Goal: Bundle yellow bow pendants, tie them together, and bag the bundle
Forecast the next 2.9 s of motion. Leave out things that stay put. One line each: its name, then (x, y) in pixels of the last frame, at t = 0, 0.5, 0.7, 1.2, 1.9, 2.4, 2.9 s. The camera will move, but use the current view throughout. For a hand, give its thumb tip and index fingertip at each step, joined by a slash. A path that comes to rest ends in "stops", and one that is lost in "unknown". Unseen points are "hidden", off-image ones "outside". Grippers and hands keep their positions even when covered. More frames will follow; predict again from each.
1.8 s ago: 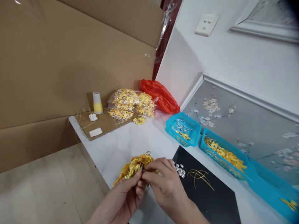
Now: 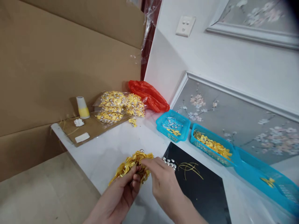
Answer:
bundle of yellow bow pendants: (133, 167) (135, 169) (134, 169) (126, 169) (130, 169) (129, 170) (127, 171)
yellow bow pendant with silver bell: (133, 123) (133, 123) (133, 123) (130, 122) (143, 140) hidden hidden
left hand: (135, 170)/(137, 165) (141, 175)/(140, 168) (140, 176)/(139, 168) (128, 174)/(129, 168) (130, 173)/(131, 167) (134, 176)/(135, 168) (133, 175)/(134, 167)
right hand: (150, 169)/(138, 164) (148, 179)/(134, 159) (147, 179)/(133, 162) (134, 124)/(134, 123) (144, 132)/(146, 134) (140, 172)/(141, 173) (139, 176)/(139, 175)

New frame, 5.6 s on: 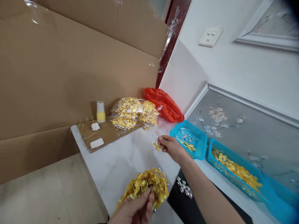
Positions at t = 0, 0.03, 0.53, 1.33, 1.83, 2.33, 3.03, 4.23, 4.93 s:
bundle of yellow bow pendants: (146, 185) (146, 185) (154, 184) (150, 185) (148, 186) (147, 187) (159, 187) (162, 188) (161, 190)
yellow bow pendant with silver bell: (146, 128) (146, 128) (146, 128) (146, 128) (151, 134) (157, 140) hidden hidden hidden
right hand: (157, 138)/(158, 142) (161, 140)/(162, 145) (174, 190)/(164, 191) (168, 176)/(164, 182) unknown

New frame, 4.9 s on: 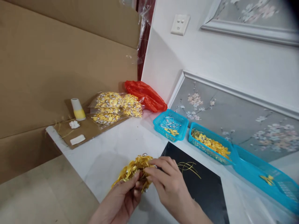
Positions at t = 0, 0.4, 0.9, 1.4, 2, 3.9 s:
bundle of yellow bow pendants: (135, 170) (135, 172) (174, 183) (230, 211) (241, 214) hidden
left hand: (138, 176)/(140, 172) (140, 179)/(141, 176) (185, 195)/(182, 196) (234, 220)/(232, 218) (234, 218)/(238, 216) unknown
right hand: (152, 174)/(144, 171) (154, 175)/(142, 174) (193, 205)/(181, 191) outside outside (240, 203)/(231, 194)

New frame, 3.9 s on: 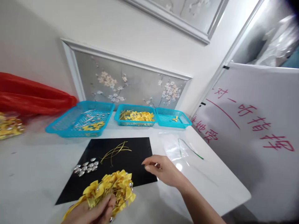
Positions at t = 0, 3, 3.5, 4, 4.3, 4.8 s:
bundle of yellow bow pendants: hidden hidden (120, 178) (115, 182) (114, 186) (118, 185)
right hand: (148, 166)/(143, 164) (118, 105)/(120, 110) (143, 180)/(136, 181) (131, 185)/(121, 182) (124, 192)/(112, 186) (141, 180)/(131, 185)

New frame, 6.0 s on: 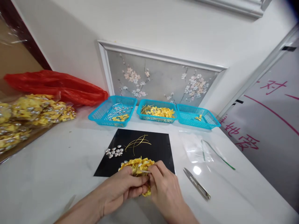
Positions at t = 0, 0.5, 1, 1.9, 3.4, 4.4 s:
thin white tie ribbon: (146, 172) (150, 175) (151, 179) hidden hidden hidden
left hand: (151, 177)/(150, 178) (147, 170)/(148, 170) (148, 170)/(150, 170) (149, 170)/(149, 170) (146, 189)/(149, 184) (143, 185)/(146, 184)
right hand: (155, 174)/(148, 176) (160, 178)/(153, 180) (161, 180)/(158, 187) (155, 176)/(152, 184) (144, 187)/(140, 181) (143, 183)/(141, 178)

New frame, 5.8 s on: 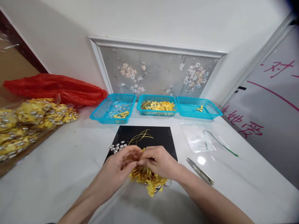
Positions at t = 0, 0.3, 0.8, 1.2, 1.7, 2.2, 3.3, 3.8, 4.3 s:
bundle of yellow bow pendants: (148, 173) (153, 173) (160, 170) (164, 173) (163, 172) (164, 169) (159, 168) (160, 169) (159, 165)
thin white tie ribbon: hidden hidden (154, 155) (157, 151) (160, 149) (146, 146) (153, 154) (154, 162) (156, 157)
left hand: (138, 161)/(143, 152) (147, 162)/(150, 160) (154, 159)/(154, 164) (161, 156)/(158, 156) (161, 156)/(160, 156) (163, 156)/(161, 162) (162, 158)/(157, 160) (154, 157)/(160, 162) (147, 158)/(150, 163)
right hand: (141, 161)/(144, 169) (145, 158)/(143, 165) (165, 151)/(158, 157) (162, 143)/(153, 148) (166, 144)/(158, 147) (166, 133)/(158, 129) (172, 168)/(171, 178) (162, 156)/(151, 151) (177, 152)/(174, 157)

